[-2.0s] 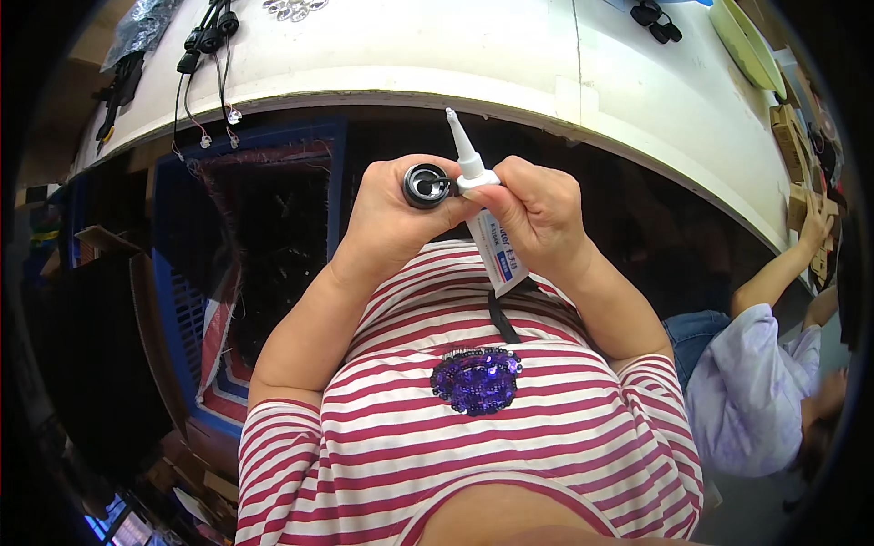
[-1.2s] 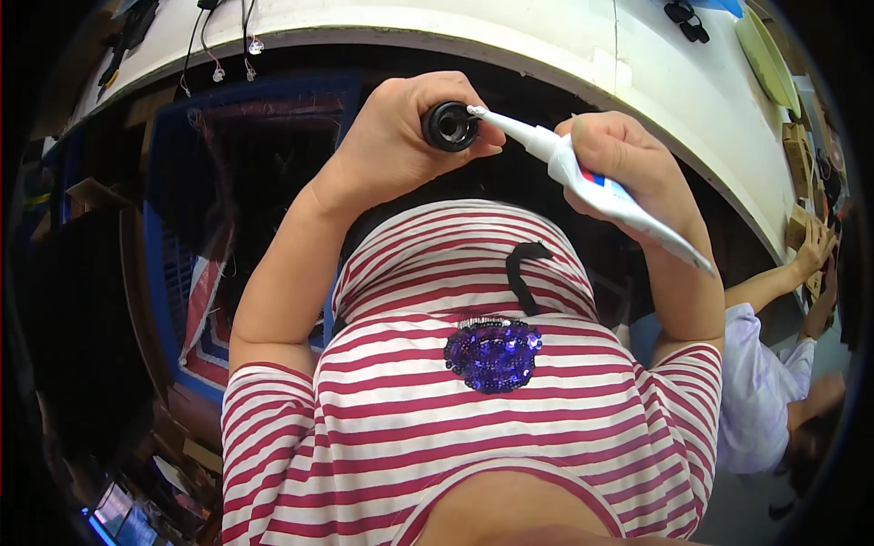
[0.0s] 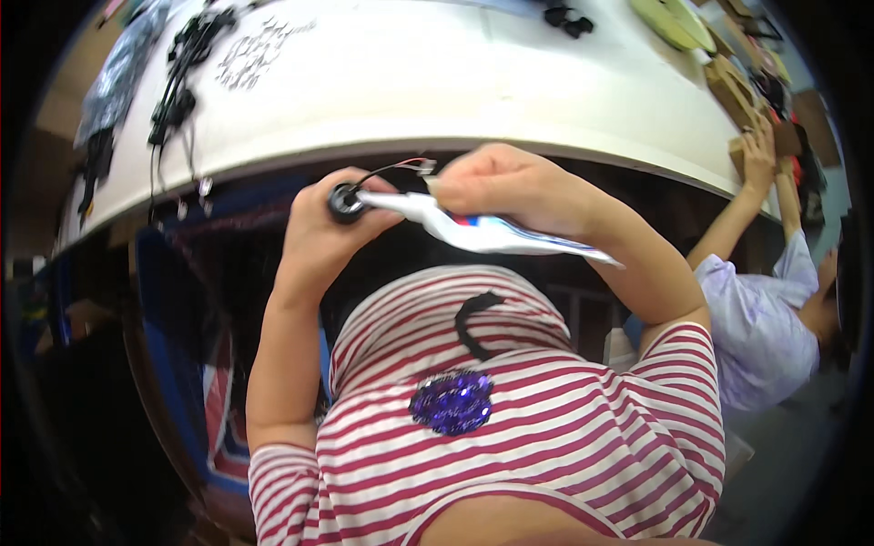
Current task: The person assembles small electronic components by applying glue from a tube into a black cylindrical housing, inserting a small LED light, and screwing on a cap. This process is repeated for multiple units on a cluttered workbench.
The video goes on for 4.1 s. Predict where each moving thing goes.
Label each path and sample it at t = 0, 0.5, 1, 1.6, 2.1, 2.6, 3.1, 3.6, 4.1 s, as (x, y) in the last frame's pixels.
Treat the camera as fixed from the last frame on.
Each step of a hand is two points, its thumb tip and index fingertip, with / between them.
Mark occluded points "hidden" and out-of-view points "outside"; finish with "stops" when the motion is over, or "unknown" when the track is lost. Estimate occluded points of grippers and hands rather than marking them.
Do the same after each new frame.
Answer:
white glue tube: (485, 232) (443, 33) (458, 21) stops
black gooseneck LED lamp with cable: (347, 202) (342, 190) (310, 112) (355, 145) (381, 165) (347, 157) (266, 168) (282, 159) (319, 131)
left hand: (395, 222)/(387, 195) (348, 216)/(354, 161) (306, 127)/(306, 64) (388, 161)/(365, 90) (396, 194)/(381, 110) (361, 179)/(362, 125) (277, 191)/(286, 142) (283, 182)/(306, 131) (322, 147)/(343, 128)
right hand: (431, 179)/(444, 220) outside (381, 276)/(357, 242) (406, 233)/(407, 229) (412, 238)/(413, 230) (492, 26)/(490, 17) (273, 67)/(270, 57) (326, 70)/(324, 58) (327, 93)/(331, 81)

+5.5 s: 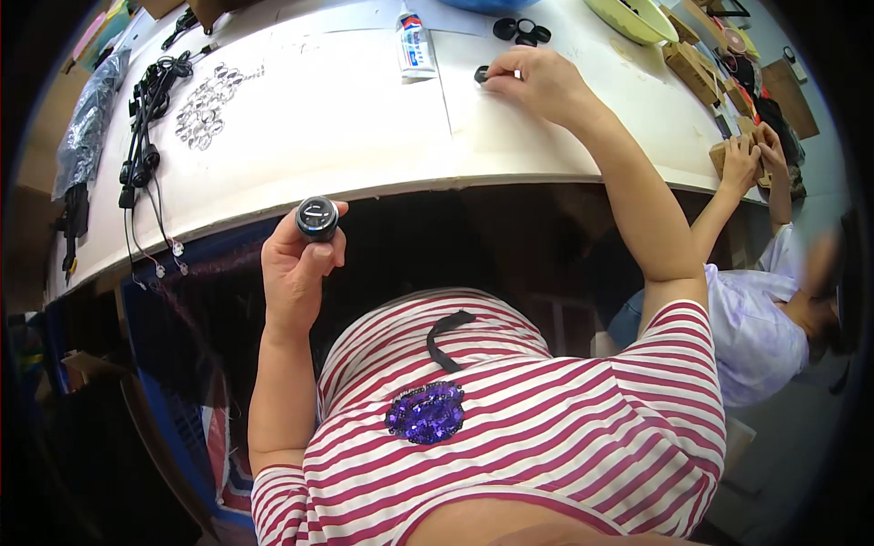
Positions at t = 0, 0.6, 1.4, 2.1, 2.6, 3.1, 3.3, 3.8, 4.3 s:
black gooseneck LED lamp with cable: (317, 218) (369, 240) (377, 252) (349, 242) (356, 247) (346, 265) (350, 260) (339, 246) (286, 231)
black ring cap: (483, 75) (373, 239) (385, 249) (358, 236) (367, 245) hidden hidden hidden (293, 222)
left hand: (326, 248)/(341, 208) (381, 264)/(379, 236) (395, 279)/(389, 252) (373, 262)/(361, 234) (376, 267)/(357, 242) (364, 268)/(352, 245) (363, 261)/(355, 242) (350, 261)/(349, 246) (307, 242)/(310, 233)
right hand: (490, 77)/(495, 65) (396, 251)/(364, 212) (396, 277)/(377, 230) (361, 248)/(379, 215) (359, 256)/(376, 239) (355, 259)/(383, 248) (361, 257)/(400, 246) (358, 261)/(385, 248) (358, 251)/(357, 258)

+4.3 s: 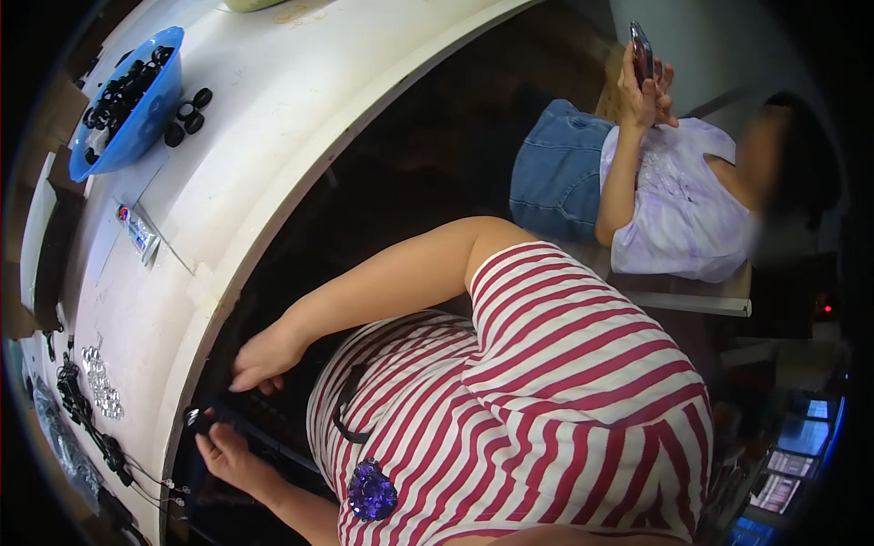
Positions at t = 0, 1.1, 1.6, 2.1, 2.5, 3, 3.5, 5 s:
black gooseneck LED lamp with cable: (201, 420) (226, 166) (284, 4) stops
black gooseneck LED lamp with cable: (125, 484) (125, 484) (125, 484) (117, 456) (107, 472) (127, 541) (155, 485) (231, 418)
black ring cap: (194, 416) (195, 181) hidden hidden hidden hidden hidden hidden
left hand: (211, 422)/(212, 409) (189, 448)/(161, 416) (170, 486)/(156, 481) (106, 435)/(107, 440) (80, 459)/(81, 456) unknown
right hand: (252, 388)/(263, 385) (251, 196)/(204, 149) outside (231, 104)/(207, 78) (204, 209)/(172, 198) (139, 309)/(80, 298) (219, 411)/(214, 390) (225, 425)/(201, 414)

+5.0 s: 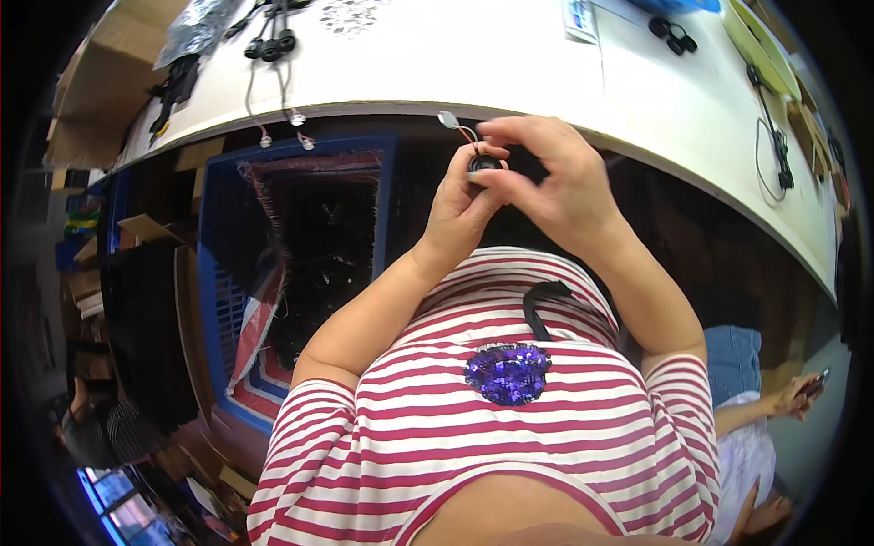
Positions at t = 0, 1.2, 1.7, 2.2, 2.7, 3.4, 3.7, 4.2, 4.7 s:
white glue tube: (579, 16) (579, 16) (579, 16) (579, 16) (579, 16) (579, 16) (579, 16) (579, 16) (557, 64)
black gooseneck LED lamp with cable: (483, 169) (528, 194) (530, 201) hidden hidden hidden (481, 171) (463, 137) (447, 109)
left hand: (507, 186)/(499, 150) (470, 156)/(471, 153) (472, 167)/(478, 160) (472, 147)/(481, 144) (482, 160)/(485, 162) (473, 162)/(478, 162) (498, 199)/(480, 139) (486, 160)/(476, 151) (498, 136)/(489, 114)
right hand: (497, 167)/(497, 136) (504, 152)/(501, 168) (506, 164)/(505, 180) (510, 163)/(504, 145) (514, 171)/(512, 155) (496, 171)/(491, 153) (506, 135)/(500, 131) (571, 53)/(569, 34) (551, 31)/(560, 40)

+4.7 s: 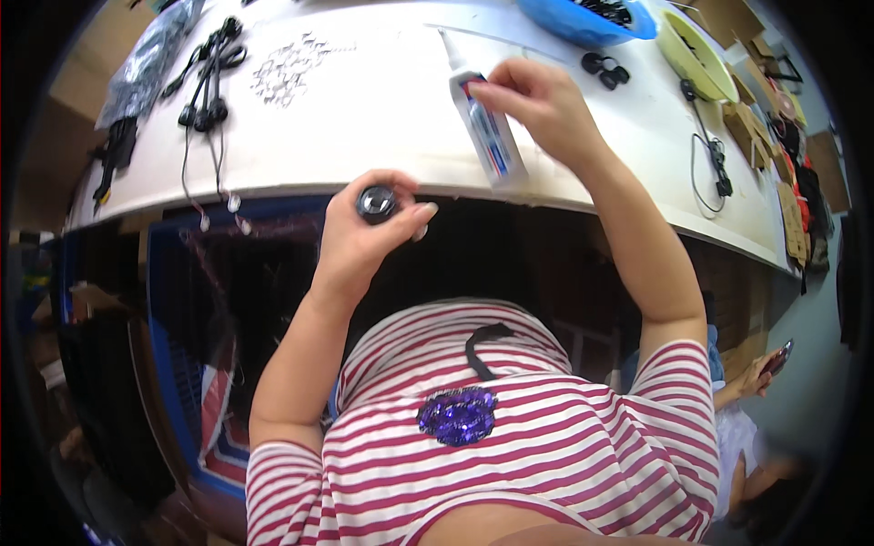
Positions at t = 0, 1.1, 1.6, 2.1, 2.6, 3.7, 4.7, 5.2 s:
white glue tube: (486, 126) (461, 309) (462, 313) (465, 303) (577, 288) (513, 320) (535, 94) (536, 76)
black gooseneck LED lamp with cable: (377, 203) (401, 274) (402, 272) (402, 264) (410, 266) (418, 266) (429, 236) (353, 197)
left hand: (430, 215)/(419, 191) (448, 291)/(446, 264) (449, 293)/(446, 265) (453, 281)/(446, 259) (444, 281)/(434, 266) (446, 284)/(451, 265) (447, 255)/(450, 220) (374, 215)/(385, 179)
right hand: (480, 92)/(490, 98) (447, 275)/(467, 279) (449, 274)/(472, 284) (450, 262)/(473, 273) (556, 233)/(542, 264) (467, 276)/(465, 307) (526, 51)/(531, 69) (450, 301)/(439, 268)

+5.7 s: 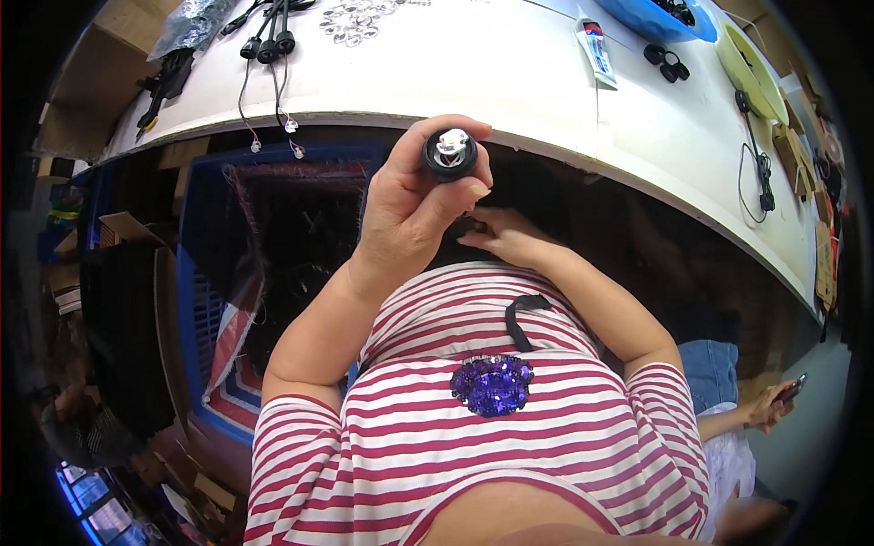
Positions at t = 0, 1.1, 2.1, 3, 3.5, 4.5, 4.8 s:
black gooseneck LED lamp with cable: (449, 153) (378, 122) (486, 154) (466, 145) (460, 148) (510, 194) (505, 201)
small clear lens: hidden (372, 31) (498, 146) (467, 139) (462, 142) hidden hidden
black ring cap: hidden hidden hidden hidden (651, 56) (532, 189) (524, 200)
left hand: (481, 188)/(481, 128) (390, 146)/(405, 108) (493, 178)/(502, 161) (473, 167)/(487, 152) (468, 172)/(482, 154) (516, 223)/(520, 204) (514, 229)/(518, 210)
right hand: (468, 232)/(472, 233) (371, 34)/(388, 25) (528, 152)/(506, 116) (666, 58)/(670, 62) (647, 63)/(651, 61) (555, 207)/(541, 161) (544, 220)/(533, 177)

